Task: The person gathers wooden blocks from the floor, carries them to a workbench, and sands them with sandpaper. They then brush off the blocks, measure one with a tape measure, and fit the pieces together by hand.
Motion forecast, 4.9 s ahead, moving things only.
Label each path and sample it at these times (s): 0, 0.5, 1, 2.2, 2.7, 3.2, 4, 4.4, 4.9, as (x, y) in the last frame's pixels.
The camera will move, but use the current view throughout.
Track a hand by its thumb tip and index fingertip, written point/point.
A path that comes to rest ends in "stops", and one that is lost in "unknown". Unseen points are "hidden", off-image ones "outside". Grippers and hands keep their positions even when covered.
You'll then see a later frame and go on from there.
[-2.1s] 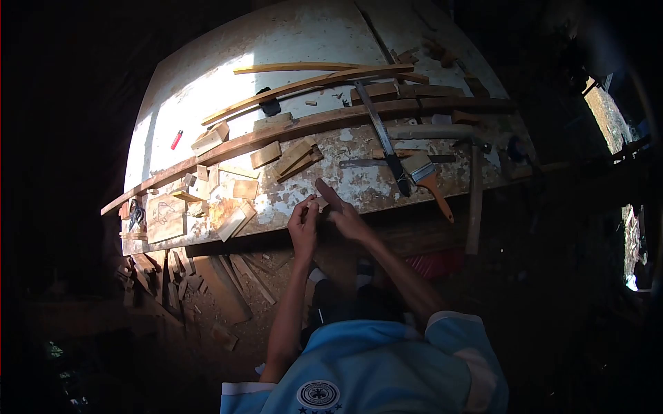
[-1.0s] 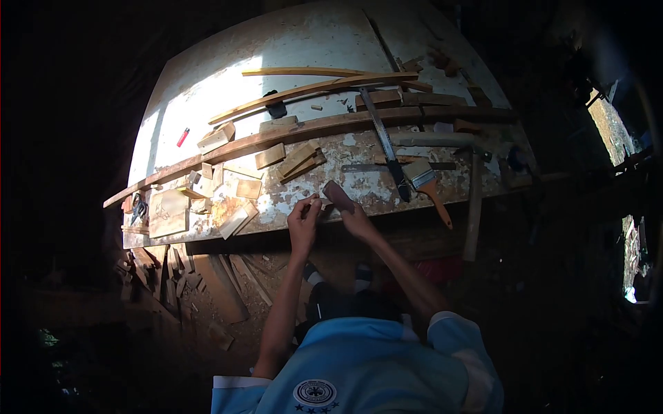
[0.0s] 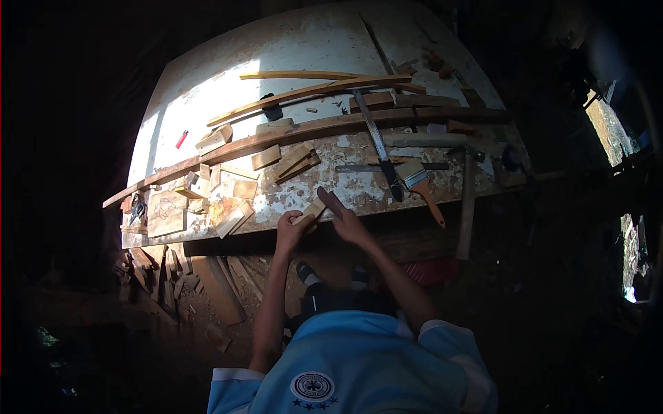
dark reddish sandpaper: (329, 202) (322, 175) (303, 204) (303, 173) (291, 188) (318, 183) (316, 190) (313, 206) (306, 202)
small flat wooden block: (311, 212) (318, 209) (286, 191) (297, 184) (286, 186) (304, 204) (331, 182) (313, 183) (314, 191)
left hand: (311, 216)/(302, 212) (306, 190)/(317, 193) (273, 175)/(285, 186) (280, 176)/(291, 179) (273, 163)/(288, 172) (288, 183)/(308, 188) (313, 188)/(306, 190) (307, 191)/(297, 179) (301, 207)/(298, 196)
right hand: (334, 217)/(324, 192) (321, 193)/(319, 168) (299, 216)/(300, 188) (302, 194)/(298, 165) (295, 198)/(292, 171) (327, 166)/(314, 169) (339, 177)/(324, 182) (312, 185)/(318, 177) (316, 200)/(313, 187)

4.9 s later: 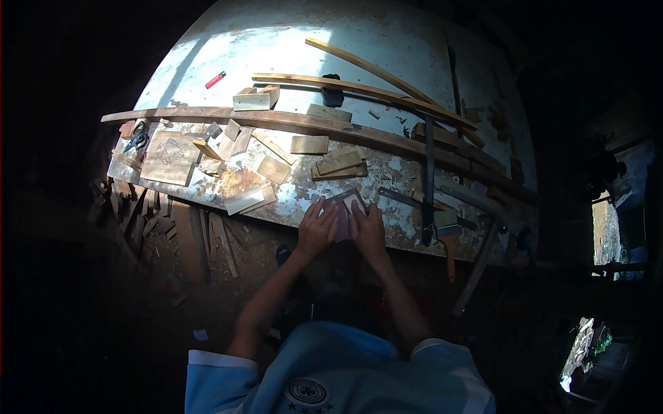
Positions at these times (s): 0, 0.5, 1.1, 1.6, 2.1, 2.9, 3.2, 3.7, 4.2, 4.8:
dark reddish sandpaper: (341, 214) (345, 212) (354, 206) (369, 200) stops
small flat wooden block: (354, 207) (357, 221) (365, 209) (323, 209) (353, 227) (346, 230) (330, 230) (284, 196) (263, 167) (263, 167)
small flat wooden block: (310, 144) (310, 144) (310, 144) (310, 144) (310, 144) (310, 144) (310, 144) (310, 144) (309, 143) (343, 186)
orange-handled paintbrush: (449, 238) (449, 238) (449, 238) (449, 237) (468, 248) (361, 282) (362, 268) (366, 248) (381, 218) (396, 202)
left hand: (334, 217)/(336, 205) (335, 217)/(336, 205) (347, 215)/(347, 202) (314, 197)/(332, 200) (347, 214)/(362, 210) (334, 221)/(352, 226) (325, 222)/(343, 221) (273, 182)/(289, 190) (322, 163)/(319, 147) (336, 184)/(353, 185)
right hand: (353, 218)/(355, 203) (354, 226)/(359, 210) (363, 219)/(368, 206) (450, 271)/(461, 260) (462, 243)/(464, 236) (361, 294)/(359, 282) (359, 282)/(358, 273) (372, 250)/(368, 244) (384, 219)/(384, 212) (403, 221)/(401, 214)

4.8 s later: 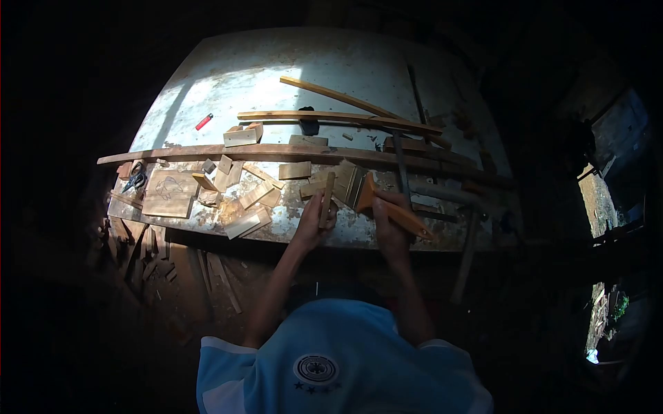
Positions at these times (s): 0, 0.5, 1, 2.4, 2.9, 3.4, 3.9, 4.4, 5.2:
small flat wooden block: (327, 199) (318, 210) (324, 212) (316, 202) (318, 207) (305, 212) (310, 207) (317, 206) (322, 210)
orange-handled paintbrush: (371, 197) (352, 203) (360, 203) (339, 203) (356, 191) (347, 214) (337, 227) (350, 237) (431, 212)
left hand: (320, 192)/(335, 193) (311, 207)/(324, 211) (318, 199)/(331, 202) (303, 192)/(322, 190) (311, 192)/(325, 195) (298, 193)/(317, 189) (301, 197)/(317, 190) (306, 191)/(324, 185) (315, 188)/(329, 200)
right hand: (376, 205)/(375, 201) (352, 206)/(355, 211) (363, 194)/(366, 206) (332, 213)/(338, 214) (347, 198)/(350, 203) (353, 197)/(351, 206) (335, 223)/(334, 223) (363, 223)/(361, 227) (350, 212)/(356, 203)

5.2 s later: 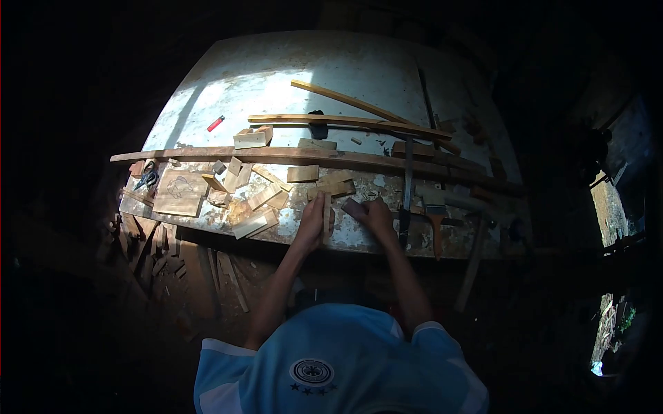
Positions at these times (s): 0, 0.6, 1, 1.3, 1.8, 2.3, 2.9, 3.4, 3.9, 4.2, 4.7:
dark reddish sandpaper: (355, 210) (343, 186) (354, 189) (357, 198) (352, 175) (357, 183) (358, 127) (337, 171) (340, 146) (353, 203) (345, 204)
small flat wooden block: (327, 213) (331, 207) (327, 206) (331, 205) (344, 203) (346, 172) (363, 189) (318, 153) (342, 187) (299, 166) (331, 188)
left hand: (320, 192)/(333, 204) (320, 184)/(333, 190) (317, 184)/(327, 194) (325, 179)/(334, 191) (336, 176)/(337, 189) (343, 153)/(338, 164) (354, 155)/(358, 165) (304, 117)/(313, 135) (334, 164)/(334, 175) (290, 141)/(303, 153) (326, 157)/(334, 151)
right hand: (356, 216)/(362, 207) (340, 184)/(337, 175) (353, 192)/(351, 190) (355, 197)/(353, 182) (348, 189)/(341, 173) (362, 175)/(353, 155) (372, 128)/(360, 109) (333, 178)/(322, 146) (349, 155)/(334, 141) (369, 199)/(352, 188) (347, 222)/(341, 187)

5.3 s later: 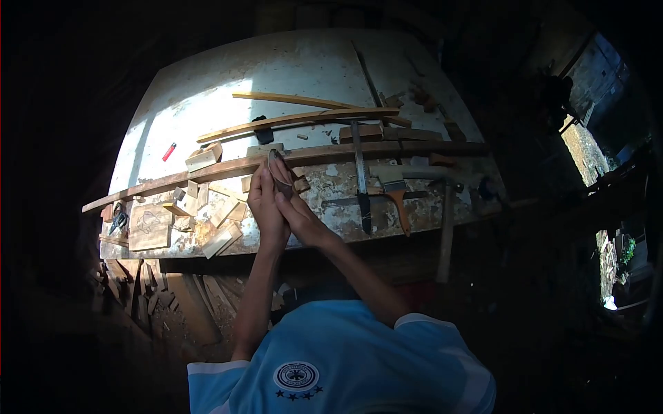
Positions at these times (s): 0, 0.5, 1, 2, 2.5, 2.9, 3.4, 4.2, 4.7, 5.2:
dark reddish sandpaper: (281, 176) (277, 144) (261, 173) (273, 195) (269, 141) (279, 141) (315, 202) (281, 163) (256, 196) (291, 217)
small flat wooden block: hidden hidden (260, 176) (267, 190) (279, 193) (279, 185) (267, 178) (275, 178) (239, 169) (261, 195)
left hand: (263, 172)/(273, 161) (261, 165)/(274, 156) (258, 155)/(272, 144) (250, 173)/(264, 171) (253, 171)/(272, 172) (258, 167)/(271, 166) (257, 154)/(266, 141) (253, 167)/(266, 156) (227, 166)/(239, 154) (243, 170)/(256, 163)
right hand: (279, 194)/(274, 162) (271, 158)/(272, 133) (257, 200)/(257, 166) (276, 218)/(269, 192) (266, 173)/(261, 143) (279, 171)/(272, 155) (330, 211)/(320, 189) (283, 200)/(269, 181) (265, 216)/(251, 186) (306, 217)/(287, 226)

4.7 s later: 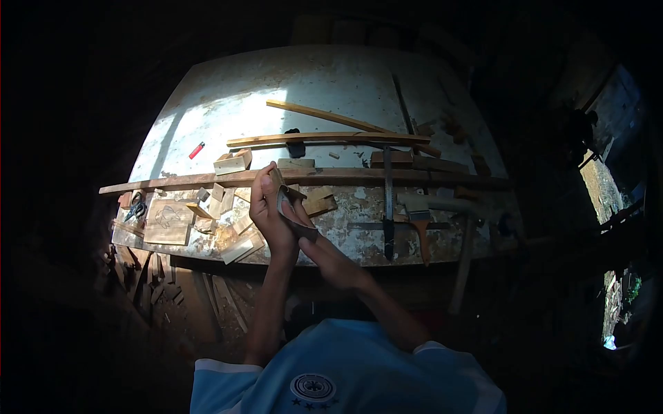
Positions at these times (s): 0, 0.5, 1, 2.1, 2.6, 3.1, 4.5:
dark reddish sandpaper: (294, 216) (324, 240) (370, 232) (325, 179) (366, 166) (306, 175) (365, 213)
small flat wooden block: (279, 186) (294, 213) (314, 215) hidden (316, 209) (319, 228) (313, 207)
left hand: (267, 182)/(279, 171) (280, 187)/(292, 180) (330, 228)/(325, 224) (323, 204)/(313, 204) (330, 209)/(327, 205) (302, 187)/(315, 191) (343, 191)/(343, 190)
right hand: (302, 238)/(290, 205) (339, 242)/(317, 247) (391, 232)/(373, 205) (315, 199)/(323, 169) (371, 164)/(365, 152) (311, 193)/(301, 163) (352, 235)/(362, 201)

